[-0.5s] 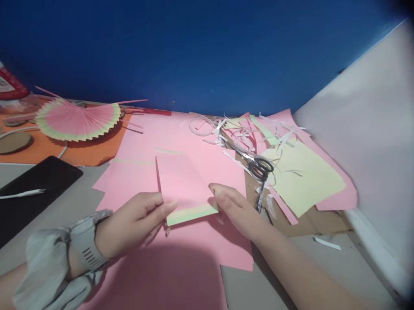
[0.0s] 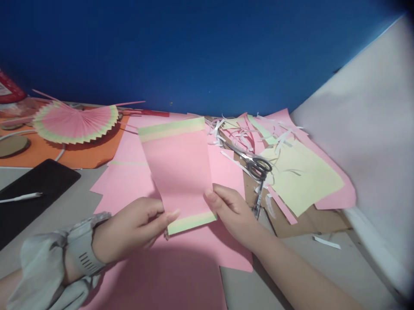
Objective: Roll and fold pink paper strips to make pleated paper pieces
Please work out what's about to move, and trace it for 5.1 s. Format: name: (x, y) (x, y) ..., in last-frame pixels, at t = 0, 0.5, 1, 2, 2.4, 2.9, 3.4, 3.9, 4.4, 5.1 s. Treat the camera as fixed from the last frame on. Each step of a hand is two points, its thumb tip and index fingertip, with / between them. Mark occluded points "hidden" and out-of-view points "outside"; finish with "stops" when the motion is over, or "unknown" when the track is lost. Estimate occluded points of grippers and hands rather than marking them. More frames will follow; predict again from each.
pink paper strip with yellow-green ends: (181, 175) (189, 182) (178, 192) (185, 210) (188, 220) (184, 236) (179, 251) (178, 249) (188, 228) (182, 206)
left hand: (178, 218)/(169, 239) (179, 220)/(160, 236) (170, 191)/(162, 207) (175, 200)/(160, 215) (179, 203)/(164, 219) (178, 205)/(185, 214) (174, 195)/(165, 210) (172, 191)/(159, 209) (165, 190)/(155, 210) (168, 211)/(188, 195)
right hand: (207, 190)/(222, 209) (206, 187)/(217, 205) (198, 194)/(213, 211) (203, 189)/(218, 207) (201, 189)/(214, 206) (203, 189)/(215, 207) (202, 191)/(213, 211) (202, 190)/(215, 208) (199, 192)/(201, 200) (196, 203)/(191, 179)

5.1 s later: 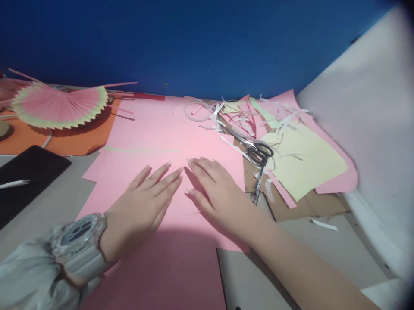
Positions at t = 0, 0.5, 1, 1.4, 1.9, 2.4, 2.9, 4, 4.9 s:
pink paper strip with yellow-green ends: (178, 191) (181, 189) (181, 189) (181, 189) (181, 189) (181, 189) (181, 189) (175, 218) (193, 201)
left hand: (165, 197)/(185, 181) (173, 217)/(187, 187) (173, 211)/(185, 183) (176, 213)/(179, 181) (174, 215)/(192, 193) (173, 215)/(193, 194) (160, 226)/(174, 193) (202, 184)/(194, 189) (174, 175)/(153, 182)

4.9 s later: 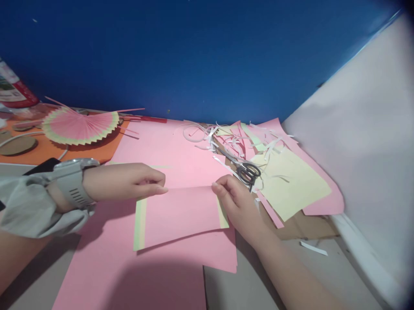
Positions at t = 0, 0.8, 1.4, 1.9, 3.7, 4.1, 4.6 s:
pink paper strip with yellow-green ends: (182, 214) (194, 204) (182, 203) (192, 191) (192, 188) (190, 187) (197, 175)
left hand: (166, 189)/(148, 194) (187, 192)/(178, 201) (183, 184)/(179, 188) (174, 172)/(160, 181) (165, 156)/(169, 168) (168, 157)/(166, 169) (170, 170)/(174, 168)
right hand: (217, 183)/(220, 193) (228, 177)/(216, 175) (215, 186)/(221, 198) (227, 177)/(229, 187) (218, 188)/(207, 206) (214, 192)/(211, 223) (220, 186)/(216, 208)

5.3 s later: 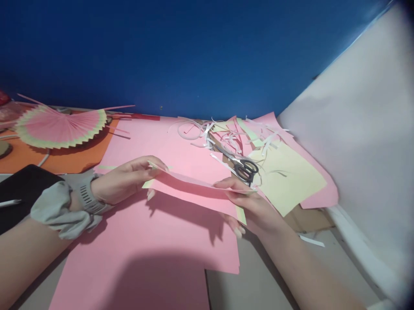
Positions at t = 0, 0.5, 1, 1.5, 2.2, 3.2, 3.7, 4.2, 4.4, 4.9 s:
pink paper strip with yellow-green ends: (196, 188) (191, 191) (187, 187) (177, 194) (195, 247) (189, 254) (195, 255) (197, 254) (202, 258) (201, 258)
left hand: (159, 174)/(162, 173) (152, 165)/(149, 174) unknown
right hand: (227, 194)/(216, 188) (231, 212)/(231, 219) (219, 218)/(201, 224) (222, 232)/(191, 212) (202, 204)/(198, 204) (213, 195)/(219, 213) (215, 197)/(221, 216) (214, 200)/(222, 218) (213, 204)/(223, 222) (210, 212)/(218, 226)

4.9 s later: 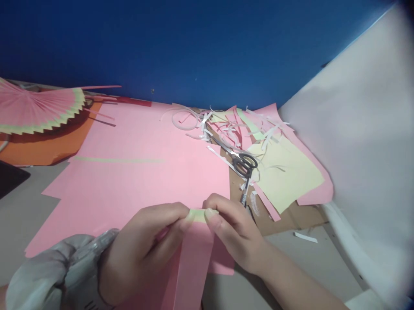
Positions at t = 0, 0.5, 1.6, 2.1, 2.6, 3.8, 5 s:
pink paper strip with yellow-green ends: (194, 269) (194, 263) (193, 250) (190, 257) (190, 255) (189, 241) (185, 242)
left hand: (191, 219)/(173, 243) (187, 211)/(165, 235) (189, 209)/(179, 227) (189, 200)/(179, 216) (183, 190)/(175, 207) (172, 174)/(164, 191) (171, 175)/(165, 192)
right hand: (206, 213)/(214, 229) (203, 206)/(212, 219) (207, 202)/(219, 220) (200, 199)/(214, 217) (195, 199)/(210, 218) (188, 213)/(210, 226) (186, 215)/(208, 228)

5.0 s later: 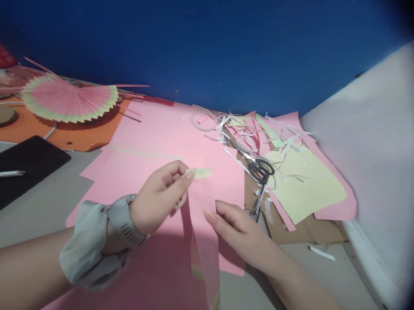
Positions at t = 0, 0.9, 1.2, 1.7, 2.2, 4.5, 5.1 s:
pink paper strip with yellow-green ends: (204, 234) (214, 224) (215, 222) (215, 225) (217, 234) (210, 261) (210, 245)
left hand: (195, 171)/(188, 186) (215, 207)/(195, 223) (216, 204)/(194, 223) (218, 209)/(193, 223) (219, 221)/(192, 229) (221, 229)/(212, 245) (223, 220)/(203, 239)
right hand: (204, 210)/(225, 225) (217, 200)/(220, 217) (218, 199)/(222, 216) (232, 188)/(234, 208) (228, 194)/(235, 209) (221, 214)/(221, 223) (218, 212)/(225, 227)

